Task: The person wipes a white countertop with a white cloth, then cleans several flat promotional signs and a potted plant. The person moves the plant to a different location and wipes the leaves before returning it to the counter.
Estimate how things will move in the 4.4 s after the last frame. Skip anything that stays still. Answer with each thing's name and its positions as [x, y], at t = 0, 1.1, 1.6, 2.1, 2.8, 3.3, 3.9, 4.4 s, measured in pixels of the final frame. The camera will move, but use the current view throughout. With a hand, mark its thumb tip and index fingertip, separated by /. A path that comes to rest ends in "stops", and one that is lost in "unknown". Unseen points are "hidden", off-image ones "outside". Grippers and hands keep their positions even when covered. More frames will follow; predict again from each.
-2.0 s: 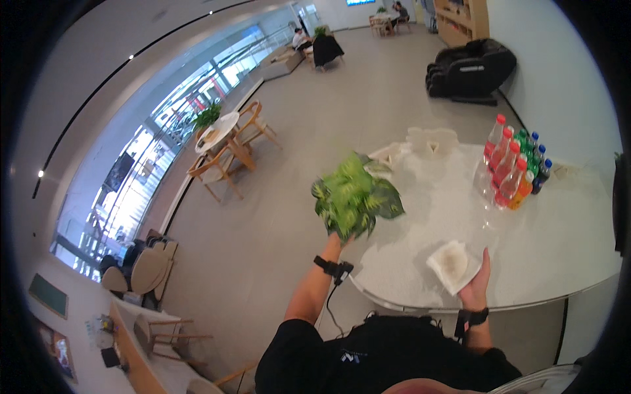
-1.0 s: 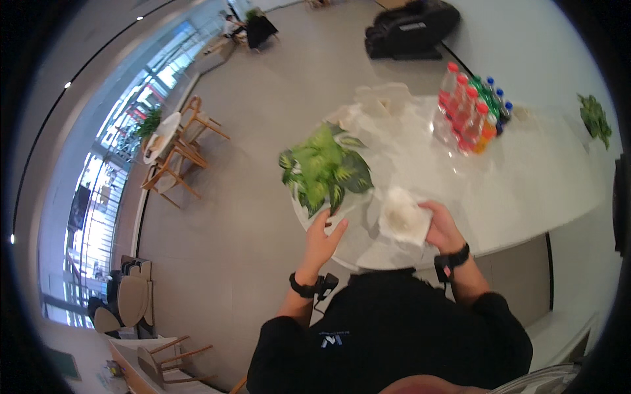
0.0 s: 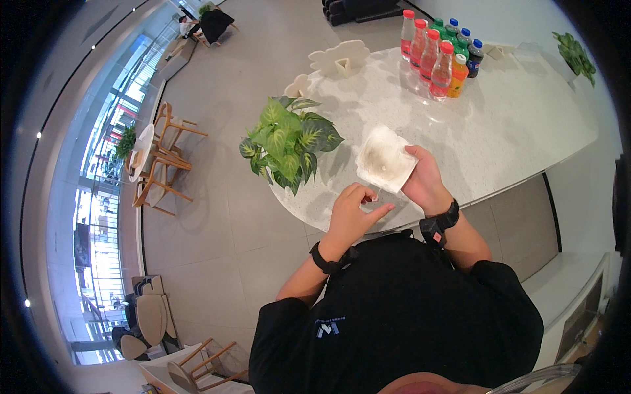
white cleaning cloth: [385, 159] [438, 123] [395, 148] [458, 117] [424, 147] [426, 151] [417, 155] [415, 153]
small white scrap: hidden [312, 175] [379, 175] [359, 192] [351, 175] hidden hidden hidden
left hand: [387, 208]/[376, 195] [313, 181]/[322, 184] [379, 182]/[382, 170] [361, 193]/[354, 194] [366, 171]/[361, 175] [349, 195]/[344, 175] [339, 201]/[334, 200] [340, 190]/[334, 193]
right hand: [407, 147]/[384, 143] [455, 126]/[442, 114] [416, 141]/[395, 134] [473, 122]/[461, 112] [444, 140]/[427, 134] [445, 143]/[429, 138] [435, 145]/[419, 143] [432, 142]/[416, 140]

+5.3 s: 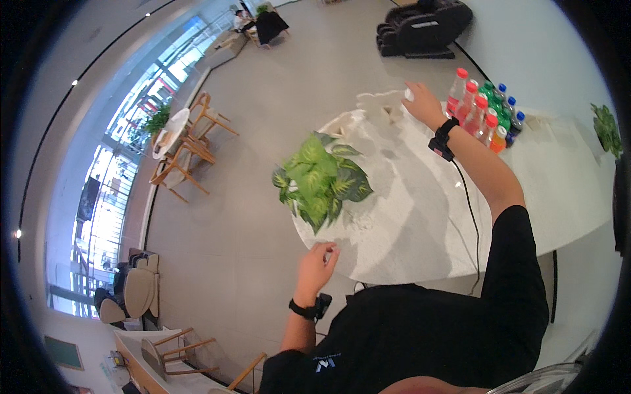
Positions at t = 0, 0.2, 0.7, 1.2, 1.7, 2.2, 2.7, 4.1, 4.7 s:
white cleaning cloth: [408, 96] [402, 97] [421, 97] [436, 257] [412, 292] [414, 325] [400, 328] outside outside
white sign with pink lettering: [384, 104] [381, 105] [390, 96] [395, 211] [375, 249] [370, 287] [318, 296] [292, 349] [295, 356]
left hand: [338, 252]/[333, 246] [328, 258]/[324, 253] [331, 257]/[329, 252] [353, 255]/[334, 221] [381, 257]/[345, 232] [369, 287]/[332, 279] [309, 303]/[300, 291] [288, 362]/[292, 337] [282, 366]/[298, 340]
right hand: [405, 98]/[409, 86] [399, 99]/[401, 91] [417, 99]/[419, 91] [447, 240]/[445, 229] [415, 276]/[416, 265] [407, 314]/[404, 299] [398, 308]/[389, 308] outside unknown

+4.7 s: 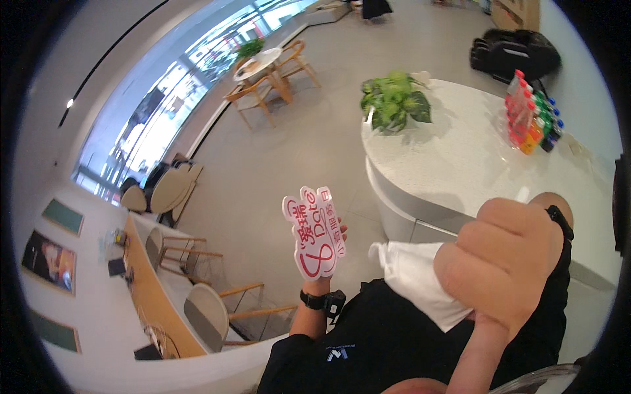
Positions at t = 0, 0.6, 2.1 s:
white cleaning cloth: [419, 279] [451, 289] [389, 188]
white sign with pink lettering: [314, 233] [359, 208] [374, 194]
left hand: [300, 231]/[327, 214] [345, 201]/[375, 192] [379, 195]/[383, 182]
right hand: [431, 385]/[464, 269] [455, 312]/[477, 270] [387, 212]/[388, 188]

